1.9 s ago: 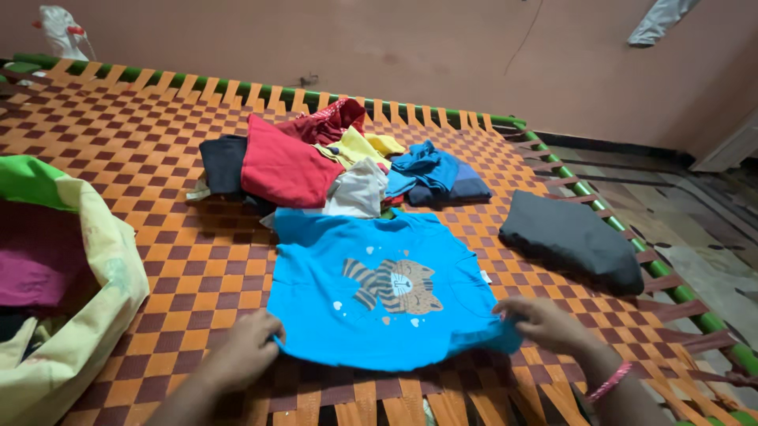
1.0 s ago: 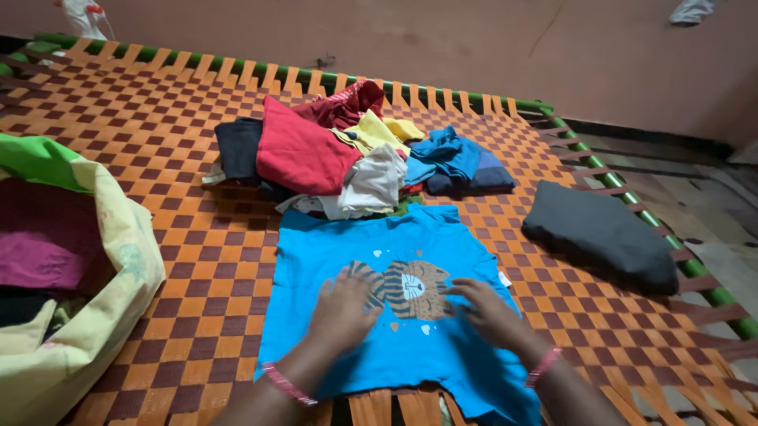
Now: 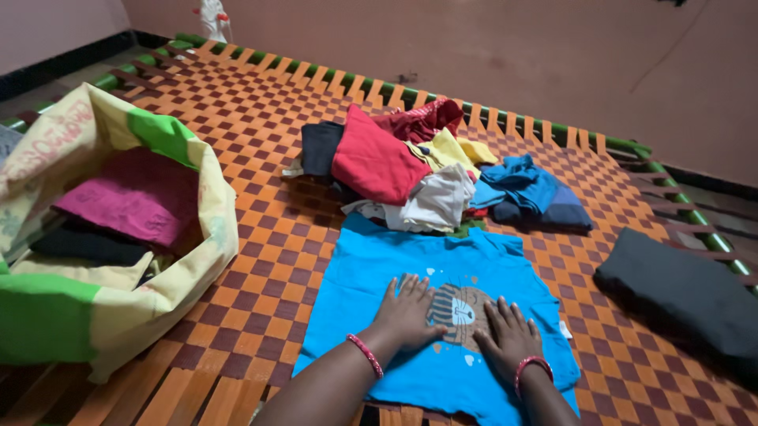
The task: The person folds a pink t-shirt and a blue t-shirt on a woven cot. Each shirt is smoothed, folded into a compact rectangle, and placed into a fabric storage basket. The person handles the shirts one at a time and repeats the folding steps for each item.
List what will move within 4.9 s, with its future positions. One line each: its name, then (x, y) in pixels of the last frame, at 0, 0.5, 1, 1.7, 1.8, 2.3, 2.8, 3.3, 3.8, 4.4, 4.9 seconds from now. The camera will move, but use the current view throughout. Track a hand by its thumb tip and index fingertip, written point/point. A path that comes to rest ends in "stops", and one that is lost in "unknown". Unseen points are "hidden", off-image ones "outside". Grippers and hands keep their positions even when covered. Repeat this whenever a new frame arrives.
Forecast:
left hand: (443, 329)/(428, 284) (370, 254)/(348, 228) (347, 234)/(354, 221) (390, 286)/(379, 253) (372, 270)/(356, 239) (333, 259)/(331, 238) (348, 291)/(336, 257) (407, 311)/(394, 273) (397, 325)/(378, 285) (407, 336)/(387, 295) (327, 283)/(301, 252)

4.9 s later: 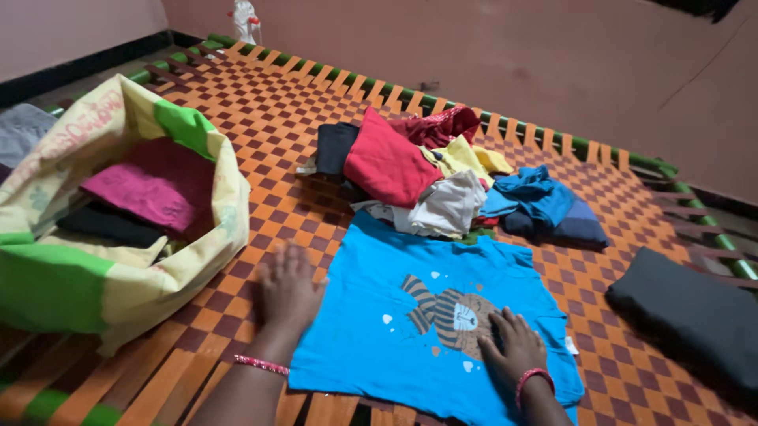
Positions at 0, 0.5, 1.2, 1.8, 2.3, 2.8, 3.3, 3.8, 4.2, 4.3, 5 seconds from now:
left hand: (327, 282)/(304, 250) (379, 276)/(361, 246) (392, 267)/(380, 240) (450, 325)/(436, 286) (401, 325)/(388, 284) (396, 328)/(383, 289) (396, 328)/(382, 290) (395, 332)/(383, 292) (396, 330)/(384, 294) (396, 328)/(384, 291) (398, 322)/(386, 284)
right hand: (482, 339)/(495, 313) (481, 341)/(493, 315) (480, 343)/(491, 316) (484, 341)/(496, 315) (507, 363)/(520, 331) (474, 360)/(480, 341) (501, 332)/(517, 303) (445, 322)/(454, 288) (488, 296)/(510, 275) (471, 300)/(490, 276) (521, 353)/(552, 330)

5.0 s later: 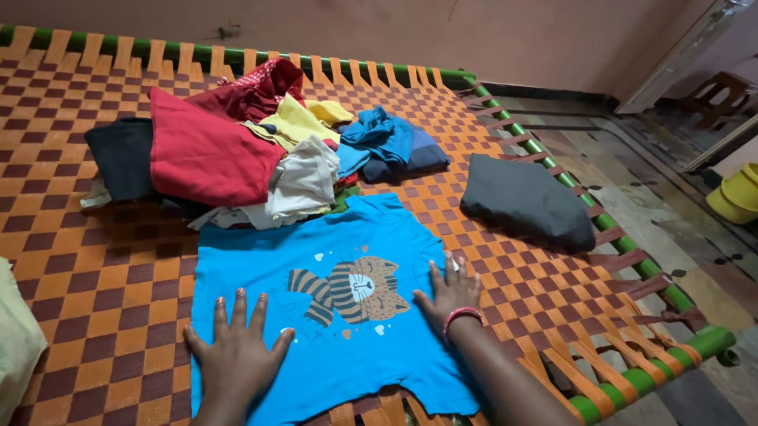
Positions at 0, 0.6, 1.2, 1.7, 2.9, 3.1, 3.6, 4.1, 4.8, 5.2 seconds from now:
left hand: (289, 332)/(260, 295) (232, 326)/(191, 298) (321, 308)/(299, 273) (328, 291)/(306, 254) (249, 324)/(211, 297) (214, 320)/(181, 290) (408, 418)/(426, 385) (407, 343)/(406, 343) (361, 304)/(375, 302) (361, 306)/(370, 301)
right hand: (413, 295)/(431, 261) (363, 325)/(363, 285) (365, 324)/(365, 285) (367, 324)/(367, 284) (365, 325)/(365, 287) (375, 320)/(370, 283) (446, 278)/(438, 260) (439, 287)/(433, 266) (420, 342)/(416, 310) (391, 350)/(397, 327)

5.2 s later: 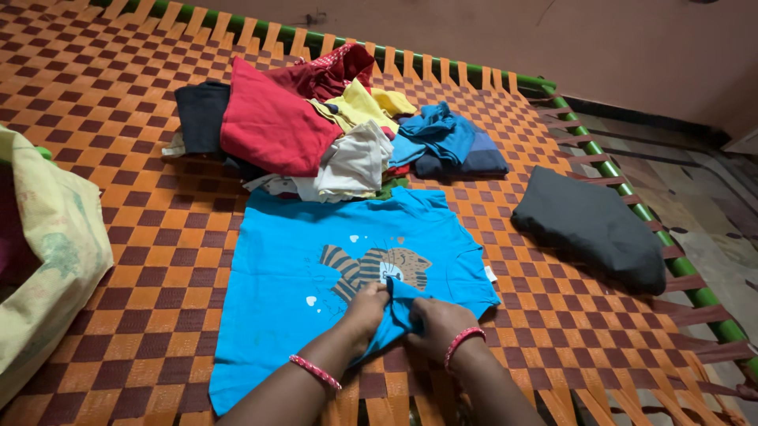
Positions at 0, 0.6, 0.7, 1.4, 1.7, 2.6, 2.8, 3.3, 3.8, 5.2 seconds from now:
blue t-shirt with cat print: (348, 282) (362, 269) (368, 266) (377, 299) (373, 320) (360, 310) (362, 309) (360, 305) (366, 307) (395, 292)
left hand: (388, 291)/(397, 289) (309, 346)/(325, 330) (284, 325)/(299, 312) (241, 338)/(242, 329) (245, 337)/(247, 331) (261, 300)/(277, 262) (248, 295)/(256, 247) (248, 297)/(247, 247) (259, 296)/(253, 250) (297, 332)/(309, 326)
right hand: (407, 339)/(418, 319) (525, 274)/(519, 266) (543, 272)/(537, 264) (610, 334)/(590, 326) (589, 310)/(565, 302) (452, 279)/(456, 259) (484, 263)/(482, 260) (472, 258)/(487, 223) (489, 276)/(500, 262) (555, 268)/(552, 243)

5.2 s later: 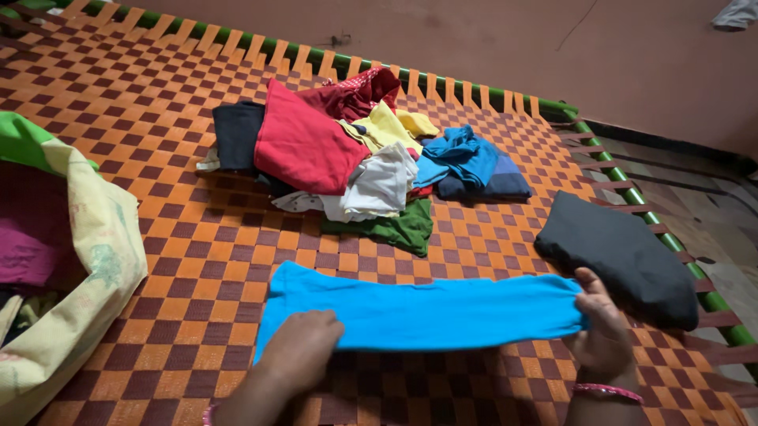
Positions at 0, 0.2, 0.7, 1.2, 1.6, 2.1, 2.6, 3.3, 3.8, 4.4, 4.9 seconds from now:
blue t-shirt with cat print: (420, 314) (459, 317) (439, 229) (386, 317) (377, 346) stops
left hand: (320, 349)/(331, 343) (290, 309)/(299, 295) (270, 192)/(274, 188) (265, 355)/(268, 354) (359, 357)/(352, 339) (367, 350)/(345, 296) (333, 330)/(333, 281) (426, 380)/(406, 317) (427, 377)/(406, 318) (421, 378)/(407, 321) (370, 358)/(348, 304)
right hand: (582, 296)/(577, 270) (629, 303)/(623, 270) (623, 230)/(632, 217) (522, 333)/(532, 316) (489, 332)/(487, 307) (407, 349)/(411, 304) (417, 329)/(431, 287) (470, 323)/(488, 295) (432, 345)/(446, 304) (412, 354)/(415, 311) (428, 333)/(436, 294)

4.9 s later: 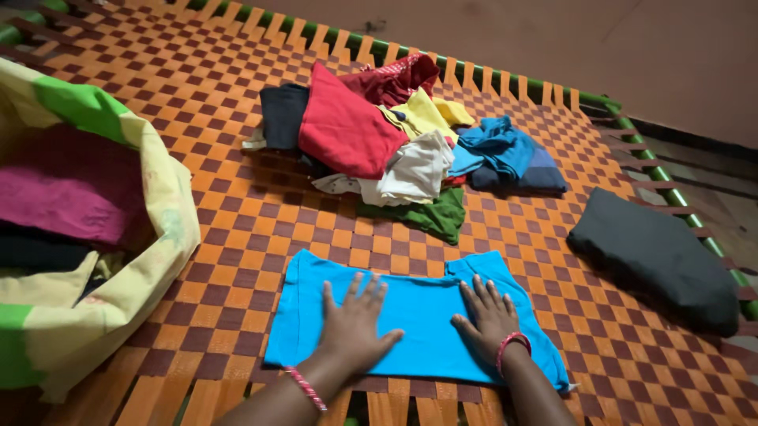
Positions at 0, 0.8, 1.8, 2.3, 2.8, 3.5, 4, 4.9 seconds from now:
left hand: (399, 333)/(380, 282) (435, 341)/(419, 293) (353, 282)/(334, 249) (353, 282)/(334, 249) (353, 280)/(334, 246) (354, 276)/(335, 246) (408, 299)/(409, 264) (420, 320)/(404, 272)
right hand: (454, 318)/(464, 282) (454, 317)/(463, 281) (428, 327)/(443, 287) (493, 318)/(515, 289) (435, 338)/(445, 298) (424, 318)/(431, 279) (432, 309)/(438, 272) (433, 307)/(439, 273)

